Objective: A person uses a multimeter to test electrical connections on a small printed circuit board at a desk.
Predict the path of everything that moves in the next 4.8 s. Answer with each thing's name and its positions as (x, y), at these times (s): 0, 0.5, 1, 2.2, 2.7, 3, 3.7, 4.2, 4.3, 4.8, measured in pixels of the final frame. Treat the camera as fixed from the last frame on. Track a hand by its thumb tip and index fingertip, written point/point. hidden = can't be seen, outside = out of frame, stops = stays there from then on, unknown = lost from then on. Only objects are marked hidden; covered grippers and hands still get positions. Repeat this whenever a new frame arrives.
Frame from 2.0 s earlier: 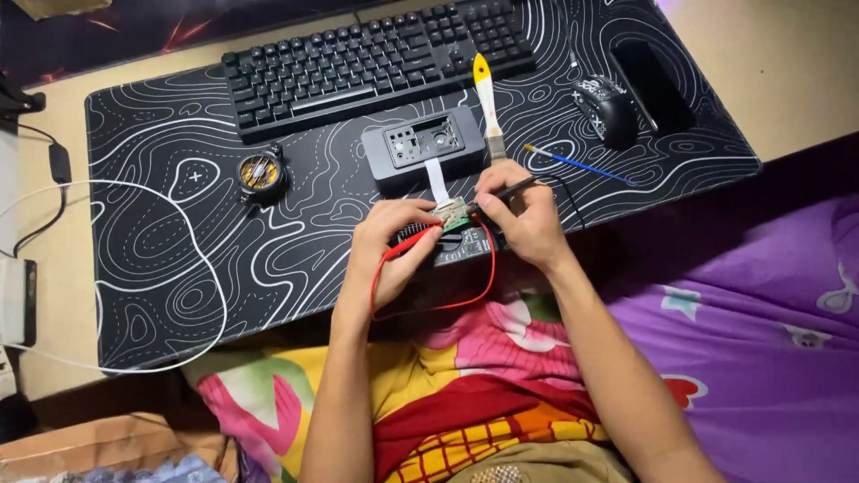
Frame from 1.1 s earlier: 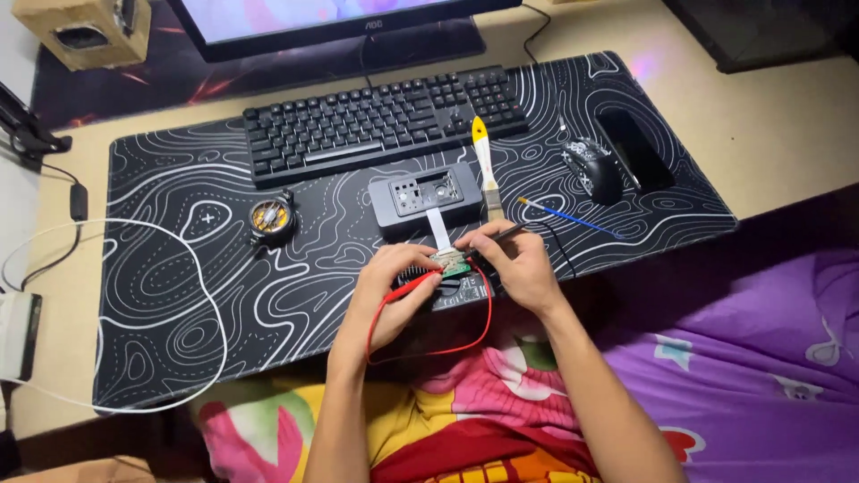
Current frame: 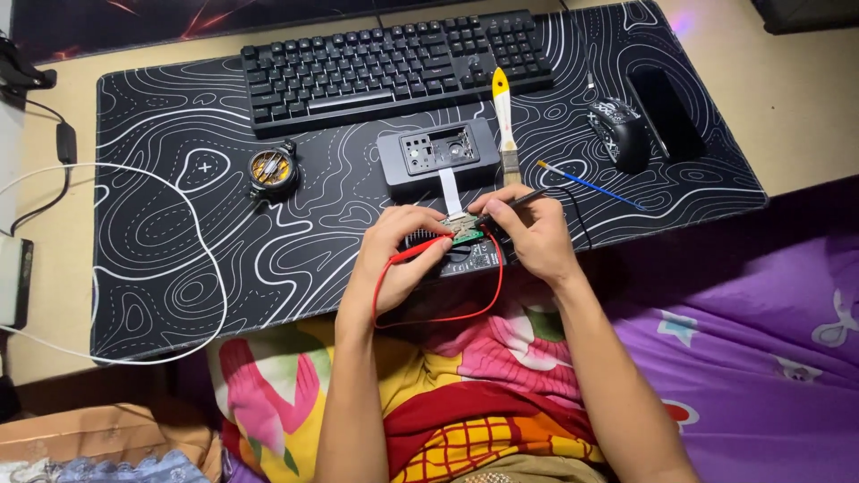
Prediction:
black multimeter probe: (515, 204) (517, 204) (518, 213) (536, 227) (488, 196) (489, 189) (512, 211) (501, 229) (500, 229) (509, 220)
right hand: (486, 200)/(482, 214) (487, 201)/(482, 214) (487, 210)/(482, 215) (506, 215)/(498, 219) (459, 172)/(463, 156) (458, 165)/(465, 150) (491, 191)/(471, 179) (462, 231)/(467, 203) (462, 231)/(467, 204) (484, 213)/(484, 182)

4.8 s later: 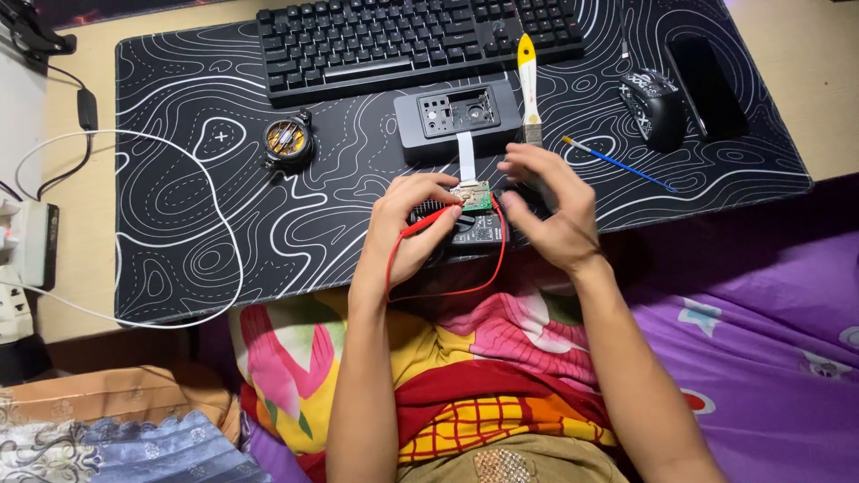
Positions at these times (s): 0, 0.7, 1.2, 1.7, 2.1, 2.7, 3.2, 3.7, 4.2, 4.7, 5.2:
black multimeter probe: (530, 199) (529, 189) (527, 181) (525, 183) (532, 186) (535, 185) (534, 183) (534, 184) (561, 170) (538, 184) (537, 185)
right hand: (504, 192)/(506, 159) (496, 195)/(498, 178) (492, 186)/(491, 179) (491, 188)/(490, 181) (497, 190)/(498, 184) (500, 186)/(502, 181) (497, 185)/(499, 181) (498, 185)/(498, 181) (524, 166)/(520, 170) (498, 190)/(499, 182) (499, 187)/(499, 183)

